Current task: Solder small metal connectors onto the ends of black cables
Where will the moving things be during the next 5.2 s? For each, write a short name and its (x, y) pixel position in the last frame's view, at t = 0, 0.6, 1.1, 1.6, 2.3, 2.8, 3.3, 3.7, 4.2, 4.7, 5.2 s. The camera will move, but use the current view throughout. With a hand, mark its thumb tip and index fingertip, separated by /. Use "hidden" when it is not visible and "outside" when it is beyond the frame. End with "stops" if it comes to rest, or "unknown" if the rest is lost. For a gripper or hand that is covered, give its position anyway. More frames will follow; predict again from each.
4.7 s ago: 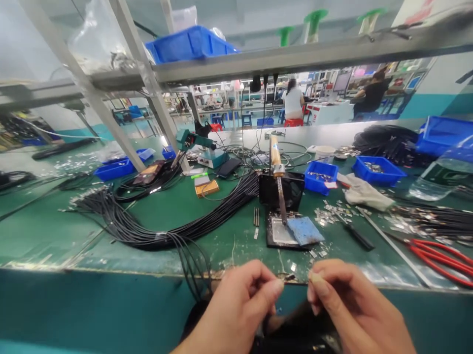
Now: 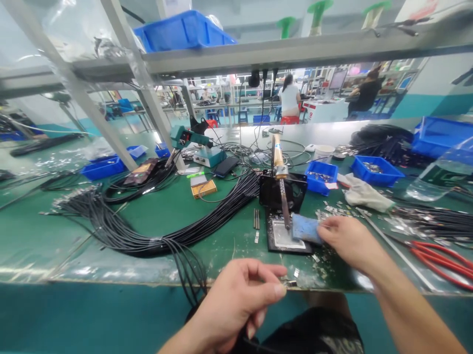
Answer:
black cable with metal connector: (288, 283) (285, 271) (279, 251) (282, 254) (278, 271) (286, 261) (290, 256) (290, 254) (291, 259) (286, 255) (291, 247)
blue sponge: (307, 229) (306, 235) (288, 251) (290, 250) (345, 264) (330, 252) stops
left hand: (289, 287)/(280, 297) (283, 274)/(275, 282) (284, 252)/(275, 263) (283, 260)/(273, 270) (278, 274)/(270, 283) (286, 256)/(276, 266) (292, 253)/(281, 261) (294, 248)/(283, 256) (294, 258)/(283, 262) (288, 252)/(279, 260) (291, 241)/(283, 251)
right hand: (312, 227)/(321, 234) (316, 228)/(320, 240) (295, 240)/(300, 255) (300, 245)/(307, 257) (349, 245)/(359, 257) (341, 233)/(351, 239) (323, 268)/(322, 275) (307, 275)/(302, 272) (301, 281)/(298, 276) unknown

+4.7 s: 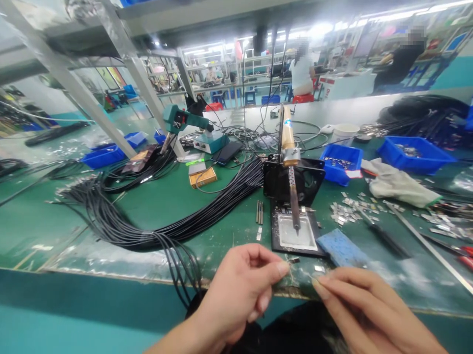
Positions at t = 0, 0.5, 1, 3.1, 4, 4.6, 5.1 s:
black cable with metal connector: (290, 263) (297, 252) (298, 245) (296, 236) stops
left hand: (292, 259)/(281, 268) (298, 246)/(287, 257) (301, 241)/(290, 249) (298, 231)/(288, 237) stops

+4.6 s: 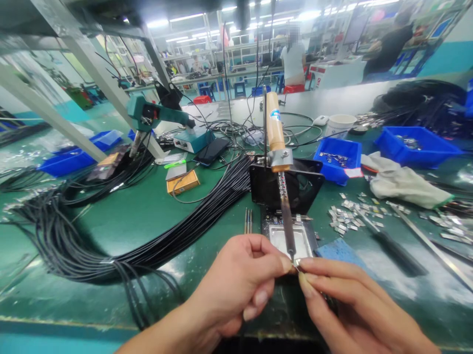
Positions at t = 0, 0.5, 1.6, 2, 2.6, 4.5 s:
black cable with metal connector: (294, 264) (294, 265) (294, 264) (292, 263) (297, 279) (192, 217)
left hand: (294, 259)/(282, 266) (294, 262)/(280, 269) (293, 261)/(281, 268) (290, 260)/(279, 267) (297, 275)/(284, 285) (199, 219)/(197, 213)
right hand: (310, 286)/(308, 291) (311, 288)/(310, 293) (313, 288)/(310, 291) (312, 287)/(310, 293) (318, 297)/(320, 303) (403, 292)/(398, 281)

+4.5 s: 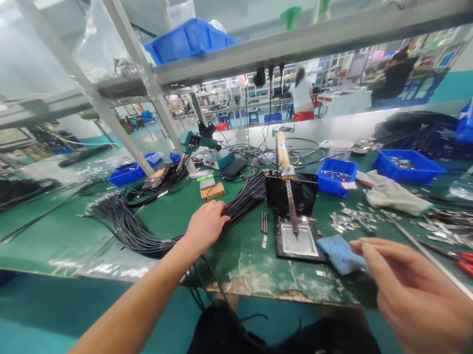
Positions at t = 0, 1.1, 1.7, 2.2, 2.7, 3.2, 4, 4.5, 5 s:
black cable with metal connector: hidden (207, 132) (248, 175) (272, 219) (315, 297) (328, 321) (320, 317) (317, 312) (315, 308)
left hand: (229, 213)/(227, 209) (212, 135)/(210, 147) (252, 178)/(250, 172) unknown
right hand: (367, 250)/(368, 247) (357, 245)/(358, 242) (354, 247)/(355, 244) (364, 248)/(363, 244) (329, 290)/(326, 290) (339, 309)/(341, 312) (331, 308)/(334, 309) (326, 302)/(329, 306) (322, 299)/(326, 306)

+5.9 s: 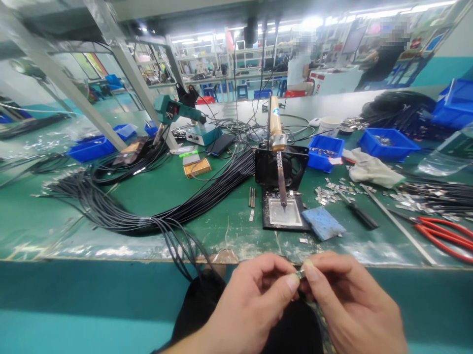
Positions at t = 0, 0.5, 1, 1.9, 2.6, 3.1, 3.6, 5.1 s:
black cable with metal connector: (299, 274) (300, 274) (297, 276) (298, 278) (296, 265) (295, 252) (295, 251) (285, 222)
left hand: (306, 275)/(303, 286) (303, 274)/(299, 288) (305, 278)/(297, 282) (307, 283)/(301, 276) (299, 264)/(290, 270) (294, 245)/(287, 255) (298, 247)/(292, 257) (286, 216)/(279, 230)
right hand: (307, 267)/(308, 270) (305, 270)/(307, 272) (304, 269)/(306, 271) (299, 262)/(300, 271) (302, 259)/(306, 262) (300, 247)/(303, 246) (302, 245)/(305, 248) unknown

